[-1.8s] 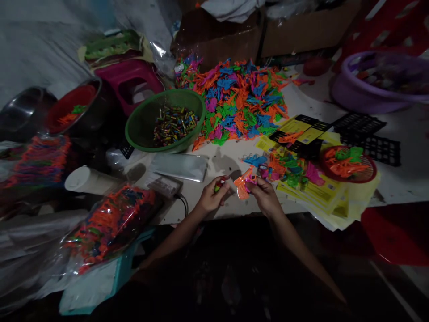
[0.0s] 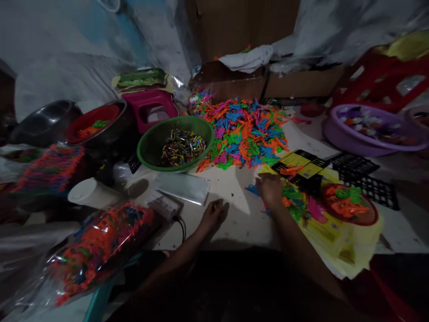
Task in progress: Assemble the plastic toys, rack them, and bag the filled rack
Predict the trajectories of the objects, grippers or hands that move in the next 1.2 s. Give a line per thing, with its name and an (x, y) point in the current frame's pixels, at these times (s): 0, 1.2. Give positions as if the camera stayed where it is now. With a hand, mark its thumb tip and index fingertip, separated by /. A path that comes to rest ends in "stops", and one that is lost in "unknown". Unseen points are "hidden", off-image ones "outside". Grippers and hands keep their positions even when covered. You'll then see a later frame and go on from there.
right hand: (259, 179)/(259, 176) (233, 209)/(227, 191)

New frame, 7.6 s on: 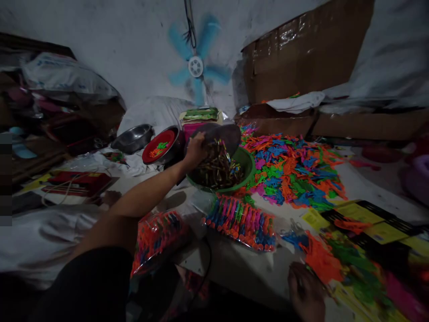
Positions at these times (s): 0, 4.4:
right hand: (289, 274)/(289, 267) (315, 274)/(309, 263)

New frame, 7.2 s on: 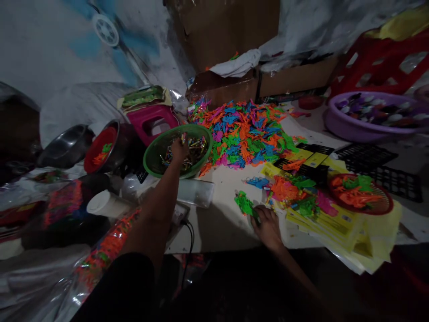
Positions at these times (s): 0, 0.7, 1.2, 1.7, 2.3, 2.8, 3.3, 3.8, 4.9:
green plastic toy: (247, 207) (249, 208) (249, 208) (249, 208) (249, 208) (249, 208) (249, 208) (249, 208) (251, 218)
handful of small multicolored cylinders: (184, 140) (220, 205) (221, 208) (226, 217) (219, 213) (228, 213) (232, 214) (222, 245) (229, 221)
left hand: (188, 143)/(187, 143) (234, 220)/(234, 213) (236, 222)/(235, 211) (223, 226)/(225, 210) (211, 222)/(211, 217) (226, 217)/(228, 213) (238, 218)/(238, 217) (228, 247)/(236, 249) (240, 225)/(237, 224)
right hand: (253, 216)/(253, 209) (258, 223)/(252, 211) (258, 256)/(251, 251) (248, 252)/(245, 248) (243, 235)/(235, 230) (252, 236)/(246, 228) (259, 237)/(249, 230) (235, 248)/(224, 248) (251, 222)/(258, 217)

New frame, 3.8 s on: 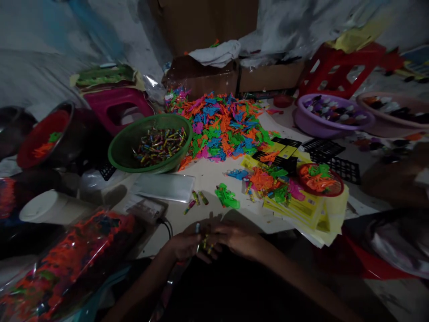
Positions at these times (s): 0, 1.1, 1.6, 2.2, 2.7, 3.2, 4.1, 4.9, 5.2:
green plastic toy: (230, 200) (232, 210) (235, 211) (247, 194) (242, 188) (242, 188) (242, 188) hidden hidden
green plastic toy: (222, 191) (222, 191) (222, 191) (222, 191) (224, 188) (229, 236) (231, 211) (252, 188) (252, 188)
handful of small multicolored cylinders: (203, 240) (210, 215) (213, 223) (206, 219) (192, 212) (209, 217) (210, 225) (192, 199) (193, 199)
left hand: (209, 241)/(218, 242) (221, 217)/(218, 216) (226, 226)/(223, 215) (219, 221)/(216, 215) (206, 209)/(204, 205) (223, 222)/(221, 221) (226, 225)/(219, 220) (195, 197)/(193, 197) unknown
right hand: (216, 241)/(205, 243) (232, 214)/(238, 208) (235, 213)/(237, 202) (241, 197)/(247, 188) (234, 199)/(234, 197) (231, 233)/(223, 220) (225, 217)/(221, 218) (210, 199)/(211, 196) (216, 196)/(214, 195)

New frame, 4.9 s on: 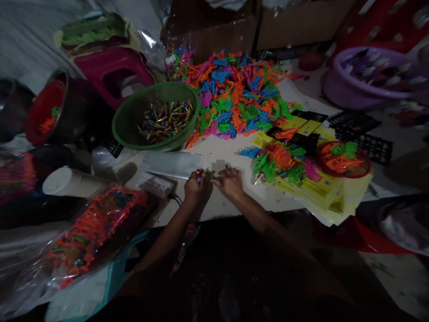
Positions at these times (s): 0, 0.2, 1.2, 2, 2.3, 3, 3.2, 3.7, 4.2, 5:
handful of small multicolored cylinders: (200, 177) (201, 178) (209, 180) (210, 181) (211, 181) (216, 184) (217, 184) (218, 191) (224, 193) (228, 197)
green plastic toy: hidden hidden hidden (256, 133) (226, 171) (217, 173) (223, 176) (235, 197) (242, 193) (251, 181)
small orange plastic piece: hidden hidden hidden hidden hidden (212, 161) (228, 163) (345, 157) hidden hidden
right hand: (218, 177)/(219, 174) (225, 175)/(223, 174) (241, 121)/(252, 121) (257, 140)/(259, 134) (246, 158)/(243, 154) (217, 167)/(219, 168) (230, 170)/(232, 174) (337, 156)/(341, 161) (239, 196)/(234, 192) (242, 188)/(245, 193)

